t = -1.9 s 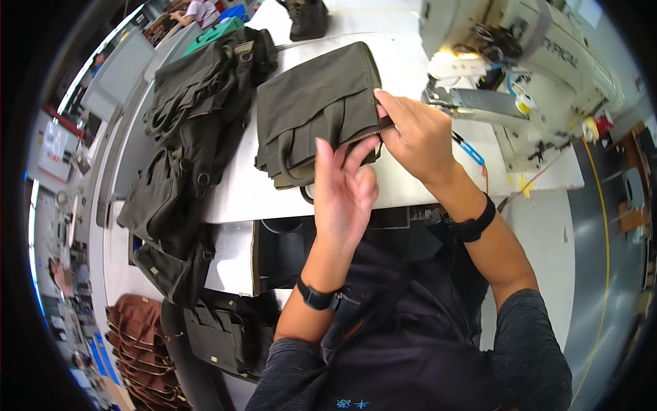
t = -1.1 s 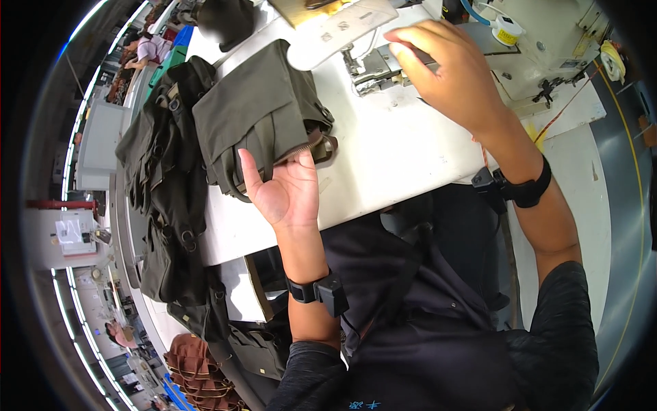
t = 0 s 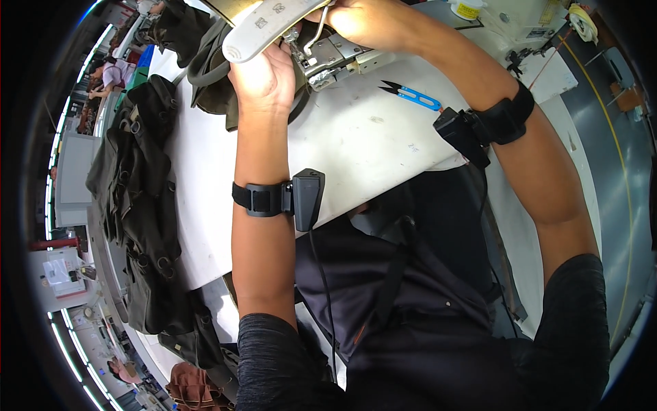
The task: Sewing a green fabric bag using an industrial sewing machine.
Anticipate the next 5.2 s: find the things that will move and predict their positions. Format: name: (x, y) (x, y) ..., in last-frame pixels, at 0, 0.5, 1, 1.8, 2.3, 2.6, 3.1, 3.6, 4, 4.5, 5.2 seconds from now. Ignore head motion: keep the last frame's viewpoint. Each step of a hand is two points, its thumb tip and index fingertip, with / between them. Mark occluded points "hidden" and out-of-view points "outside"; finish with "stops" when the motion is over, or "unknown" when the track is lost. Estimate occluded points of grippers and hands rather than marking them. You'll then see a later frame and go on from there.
olive green zippered fabric bag: (221, 70) (223, 81) (215, 90) (217, 95) (220, 92) (220, 89) (223, 92) (219, 110) (219, 114) (222, 108) (229, 88)
left hand: (237, 14)/outside (236, 39)/(258, 21) (225, 74)/(249, 53) (238, 83)/(260, 65) (245, 92)/(266, 74) (248, 95)/(269, 75) (275, 63)/(289, 54) (255, 64)/(278, 47) (257, 66)/(273, 54) (273, 62)/(289, 44) (283, 75)/(293, 72)
right hand: (312, 15)/(300, 22) (313, 24)/(327, 31) (316, 41)/(315, 40) (328, 45)/(322, 50) (324, 54)/(322, 54) (327, 55)/(338, 56) (335, 31)/(341, 37) (292, 55)/(307, 49) (293, 39)/(297, 34) (294, 51)/(305, 43) (308, 33)/(326, 29)

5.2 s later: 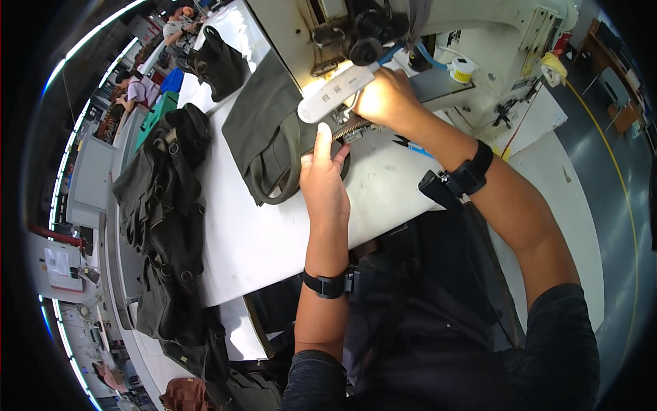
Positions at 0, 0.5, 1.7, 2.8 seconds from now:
olive green zippered fabric bag: (272, 132) (271, 136) (283, 145) (274, 120)
left hand: (320, 127)/(325, 125) (319, 126)/(331, 138) (353, 162)/(354, 166) (312, 141)/(302, 145)
right hand: (338, 92)/(350, 88) (338, 93)/(352, 90) (344, 93)/(360, 89) (350, 93)/(370, 90)

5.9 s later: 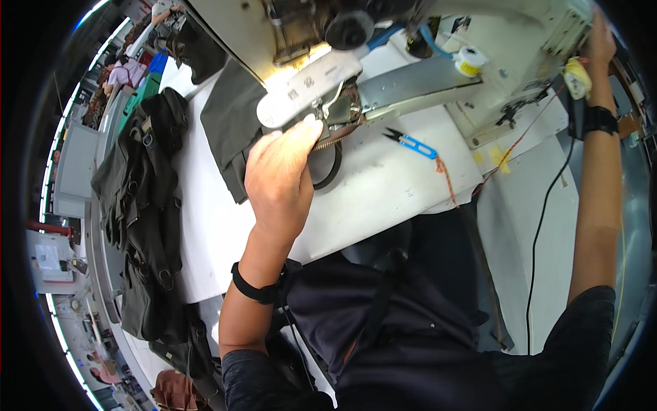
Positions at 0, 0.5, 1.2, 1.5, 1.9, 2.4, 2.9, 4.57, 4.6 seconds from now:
hinged metal sewing edge guide: (335, 98) (335, 98) (335, 98) (335, 98) (339, 84) (354, 75) (350, 82) stops
left hand: (296, 149)/(317, 128) (300, 148)/(314, 126) (303, 144)/(315, 123) (303, 148)/(319, 126) (300, 150)/(315, 124) (295, 154)/(314, 128) (286, 149)/(308, 126) (304, 135)/(311, 125) (303, 135)/(310, 125)

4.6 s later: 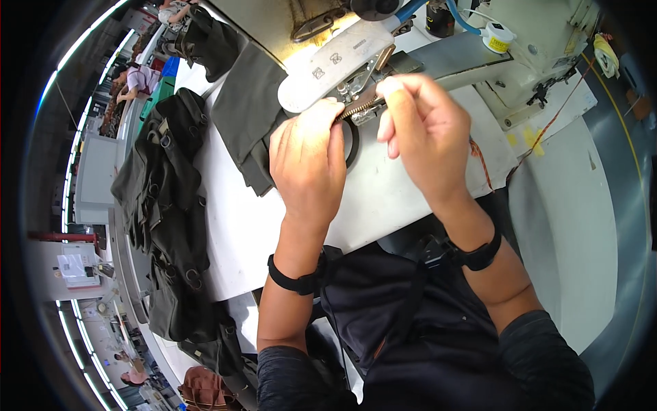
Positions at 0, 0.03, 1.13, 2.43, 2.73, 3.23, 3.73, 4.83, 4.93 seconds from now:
olive green zippered fabric bag: (257, 118) (258, 118) (258, 123) (333, 223) (345, 227) (338, 226) (339, 225) (348, 227) (348, 228)
left hand: (331, 122)/(338, 111) (330, 121)/(337, 110) (333, 120)/(339, 107) (334, 111)/(331, 104) (331, 103)/(324, 94) (335, 111)/(327, 103) (340, 104)/(344, 107) (350, 130)/(340, 103) (353, 129)/(342, 98)
right hand: (383, 87)/(373, 99) (388, 82)/(378, 89) (360, 78)/(363, 86) (406, 134)/(390, 148) (381, 146)/(370, 151) (381, 145)/(372, 144) (379, 137)/(367, 139) (378, 143)/(364, 138) (376, 145)/(364, 140)

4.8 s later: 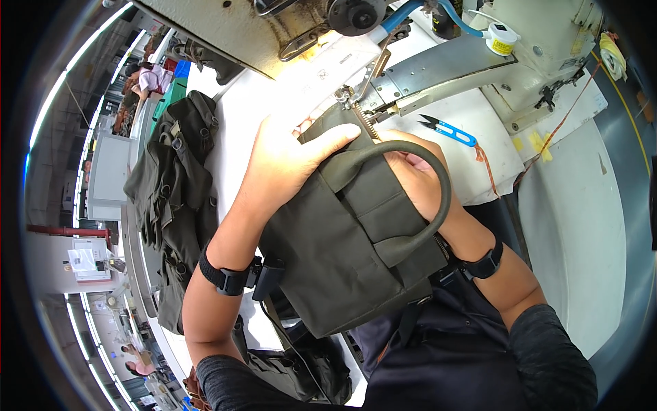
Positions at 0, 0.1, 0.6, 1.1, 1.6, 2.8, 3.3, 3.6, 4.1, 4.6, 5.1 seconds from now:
olive green zippered fabric bag: (349, 231) (349, 232) (344, 218) (353, 210) (348, 219) (332, 222) (351, 270) (349, 244) (341, 227) (323, 208) (321, 182)
left hand: (351, 137)/(342, 109) (354, 136)/(344, 105) (334, 108)/(340, 81) (334, 74)/(340, 65) (404, 292)/(403, 264) (396, 264)/(401, 263) (404, 203)/(404, 171) (297, 252)/(295, 236) (382, 234)/(384, 198) (397, 240)/(373, 192) (390, 218)/(370, 171)
right hand: (379, 149)/(366, 144) (378, 151)/(367, 146) (381, 135)/(369, 128) (439, 199)/(433, 203) (431, 233)/(438, 245) (405, 244)/(410, 266) (409, 232)/(415, 253) (408, 240)/(405, 254) (409, 247)/(413, 276) (415, 250)/(424, 282) (413, 231)/(418, 263)

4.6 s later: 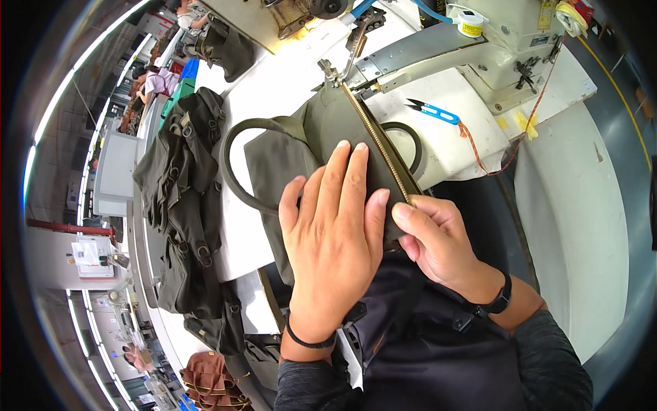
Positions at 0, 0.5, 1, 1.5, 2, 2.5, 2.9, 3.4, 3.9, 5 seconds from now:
olive green zippered fabric bag: (313, 164) (313, 146) (300, 137) (300, 130) (290, 126) (310, 119) (314, 101) (313, 93) (288, 122) (278, 112)
left hand: (380, 195)/(357, 151) (374, 176)/(354, 134) (362, 141)/(339, 106) (356, 132)/(337, 98) (333, 120)/(335, 104) (323, 113)/(328, 100) (317, 127)/(310, 102) (323, 126)/(310, 100) (349, 143)/(340, 114) (332, 106)/(332, 96)
right hand: (398, 205)/(409, 239) (396, 189)/(403, 222) (379, 153)/(391, 186) (371, 141)/(381, 171) (350, 121)/(365, 148) (342, 113)/(355, 138) (334, 116)/(339, 141) (336, 119)/(331, 135) (351, 116)/(353, 135) (353, 95)/(348, 110)

